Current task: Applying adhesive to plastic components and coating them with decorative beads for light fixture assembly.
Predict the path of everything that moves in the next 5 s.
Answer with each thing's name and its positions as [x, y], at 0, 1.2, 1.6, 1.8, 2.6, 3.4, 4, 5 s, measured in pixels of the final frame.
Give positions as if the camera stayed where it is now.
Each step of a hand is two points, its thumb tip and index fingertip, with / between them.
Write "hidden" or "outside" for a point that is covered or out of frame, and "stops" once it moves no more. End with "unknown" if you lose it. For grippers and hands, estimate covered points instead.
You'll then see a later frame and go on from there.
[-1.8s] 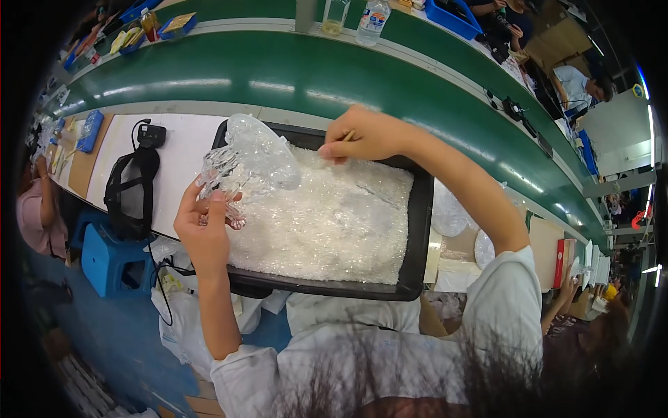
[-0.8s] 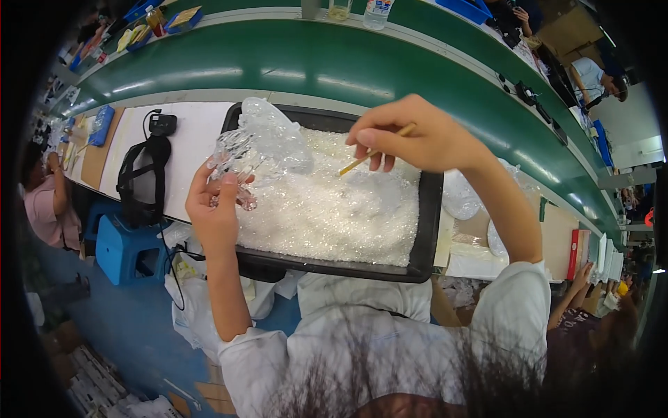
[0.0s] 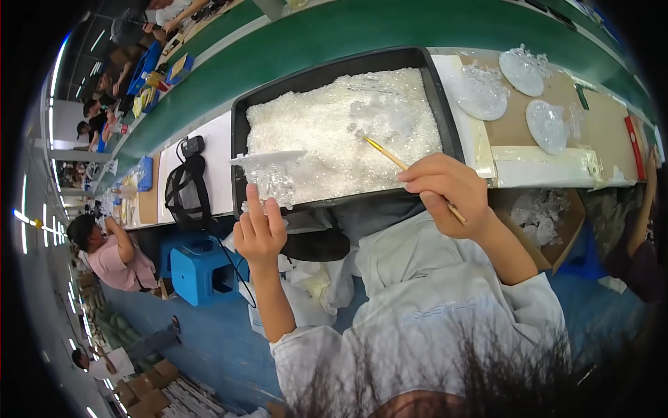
wooden-handled paintbrush: [409, 172] [427, 176] [437, 174] stops
clear plastic ornament with round base: [268, 176] [255, 188] [250, 186] [239, 193] [246, 186] [227, 193] [235, 204] [250, 197]
left hand: [259, 204]/[266, 199] [248, 215]/[229, 211] [253, 213]/[237, 213] [247, 216]/[231, 216] [246, 217]/[225, 220] [228, 222]/[201, 227] [235, 239]/[219, 245] [238, 234]/[235, 228]
right hand: [425, 187]/[417, 187] [436, 188]/[429, 187] [446, 186]/[439, 184] [441, 186]/[439, 184] [443, 183]/[436, 183] stops

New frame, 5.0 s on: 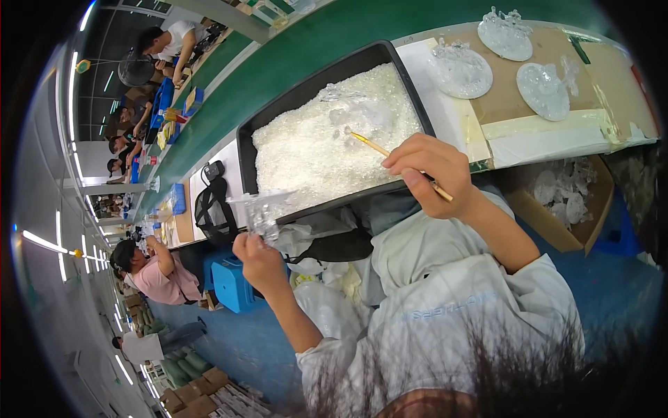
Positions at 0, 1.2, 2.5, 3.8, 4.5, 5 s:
wooden-handled paintbrush: [399, 163] [397, 164] [283, 106] [326, 100] [285, 110] [275, 74]
clear plastic ornament with round base: [261, 211] [259, 216] [266, 146] [279, 132] [270, 118] [262, 128]
left hand: [254, 244]/[250, 240] [253, 250]/[253, 242] [265, 185]/[255, 175] [294, 170]/[264, 158] [297, 154]/[262, 147] [292, 151]/[262, 156]
right hand: [408, 170]/[401, 171] [407, 169]/[400, 171] [304, 142]/[293, 142] [347, 111]/[346, 131] [326, 97]/[338, 117] [314, 100]/[330, 125]

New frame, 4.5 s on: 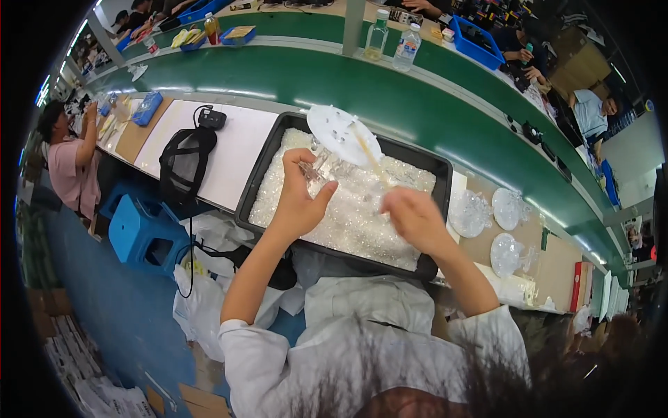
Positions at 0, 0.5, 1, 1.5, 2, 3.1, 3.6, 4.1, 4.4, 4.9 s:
wooden-handled paintbrush: [373, 160] [401, 135] [460, 145] [385, 146] hidden [349, 117] [358, 119] [367, 122] [446, 64] [365, 138]
clear plastic ornament with round base: [338, 142] [329, 145] [332, 144] [335, 139] [336, 125] [355, 168] [359, 166] [360, 171] [367, 177] [363, 185]
left hand: [330, 188]/[311, 159] [331, 184]/[312, 170] [327, 189]/[305, 166] [309, 175]/[297, 145] [297, 143]/[318, 111] [312, 176]/[348, 135] [315, 175]/[345, 132] [321, 179]/[353, 131] [322, 181]/[357, 141] [329, 182]/[353, 146]
right hand: [416, 187]/[403, 202] [410, 184]/[403, 208] [404, 179]/[406, 201] [417, 136]/[426, 151] [414, 106]/[417, 112] [388, 105]/[391, 108] [387, 120]/[391, 118] [393, 118]/[395, 116] [385, 106]/[391, 108] [382, 117]/[384, 116]

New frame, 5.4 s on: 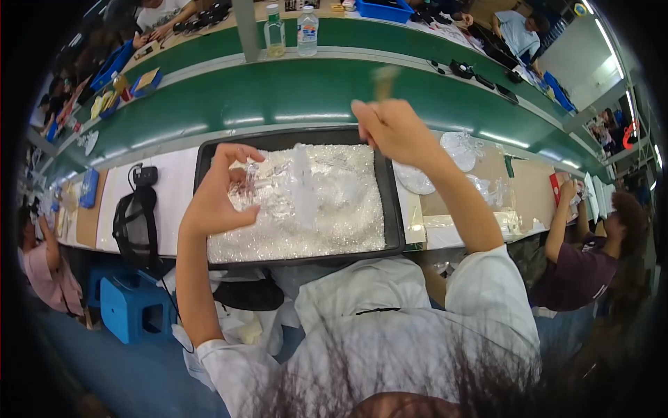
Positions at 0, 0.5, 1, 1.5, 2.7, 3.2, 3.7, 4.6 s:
wooden-handled paintbrush: [382, 92] [373, 161] [407, 185] [409, 196] [434, 205] [435, 205] [332, 244] [341, 158]
clear plastic ornament with round base: [289, 186] [291, 161] [291, 148] [303, 157] [322, 144] [332, 139] [284, 157] [277, 191]
left hand: [255, 208]/[247, 159] [275, 211]/[286, 192] [249, 195]/[243, 175] [244, 205]/[254, 199] [224, 180]/[227, 169] [260, 192]/[236, 149] [213, 140]/[230, 143] [229, 155]/[240, 156]
right hand: [356, 110]/[364, 133] [327, 170]/[308, 182] [341, 169]/[309, 168] [349, 173]/[317, 163] [378, 168]/[336, 155] [380, 165]/[340, 149] [331, 198]/[314, 184] [360, 168]/[352, 160]

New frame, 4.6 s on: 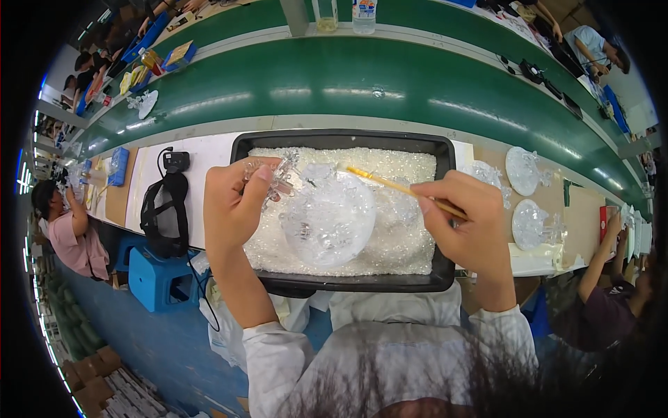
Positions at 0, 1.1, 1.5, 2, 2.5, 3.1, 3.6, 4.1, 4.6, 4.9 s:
wooden-handled paintbrush: [402, 189] [412, 232] [402, 245] [406, 248] [407, 245] [393, 263] [423, 248] [426, 273] [420, 262] [429, 261]
clear plastic ornament with round base: [322, 212] [321, 200] [330, 200] [326, 203] [331, 200] [323, 193] [329, 184] [393, 93] [464, 84] [464, 84]
left hand: [265, 168]/[279, 166] [297, 181]/[293, 168] [306, 189]/[294, 171] [312, 197]/[297, 176] [314, 205]/[299, 182] [274, 175]/[270, 172] [264, 166]/[266, 163] [339, 40]/[328, 46] [395, 44]/[384, 46] [253, 56]/[242, 48]
right hand: [423, 204]/[415, 194] [451, 264]/[438, 257] [428, 256]/[424, 259] [439, 264]/[432, 260] [438, 266]/[437, 264] [436, 293]/[428, 277] [441, 282]/[444, 266] [433, 282]/[432, 283] [424, 274]/[421, 268] [437, 273]/[431, 268]

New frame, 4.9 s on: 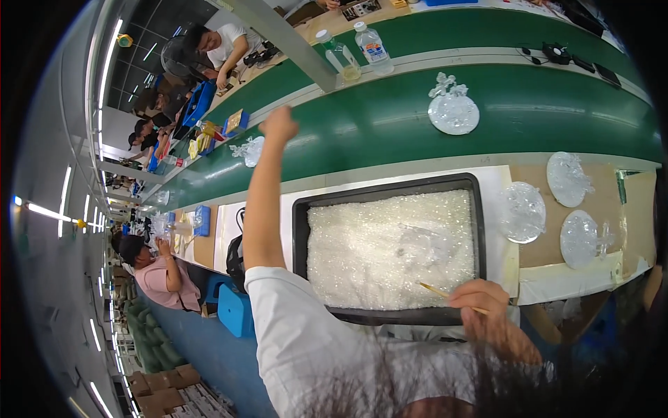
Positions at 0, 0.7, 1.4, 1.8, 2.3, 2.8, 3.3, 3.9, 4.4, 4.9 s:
wooden-handled paintbrush: [453, 298] [440, 295] [415, 309] [380, 290] [396, 287] [392, 277] [383, 276] [377, 275] [387, 291] [395, 304]
clear plastic ornament with round base: [250, 152] [245, 145] [336, 243] [341, 247] [338, 262] [331, 264] [347, 261] [353, 262] [348, 252] [349, 246]
left hand: [293, 122]/[282, 116] [221, 145]/[217, 144] [308, 240]/[314, 216] [326, 223]/[331, 208] [339, 229]/[349, 218] [345, 224]/[332, 213] [355, 226]/[348, 230] [352, 250]/[362, 236] [352, 258]/[350, 240] [332, 267]/[347, 258]
right hand: [461, 308]/[454, 304] [453, 299]/[445, 296] [417, 314]/[409, 314] [389, 296]/[384, 296] [393, 293]/[385, 292] [395, 289]/[389, 288] [400, 283]/[391, 284] [392, 290]/[383, 288] [393, 295]/[387, 295] [394, 304]/[384, 302]

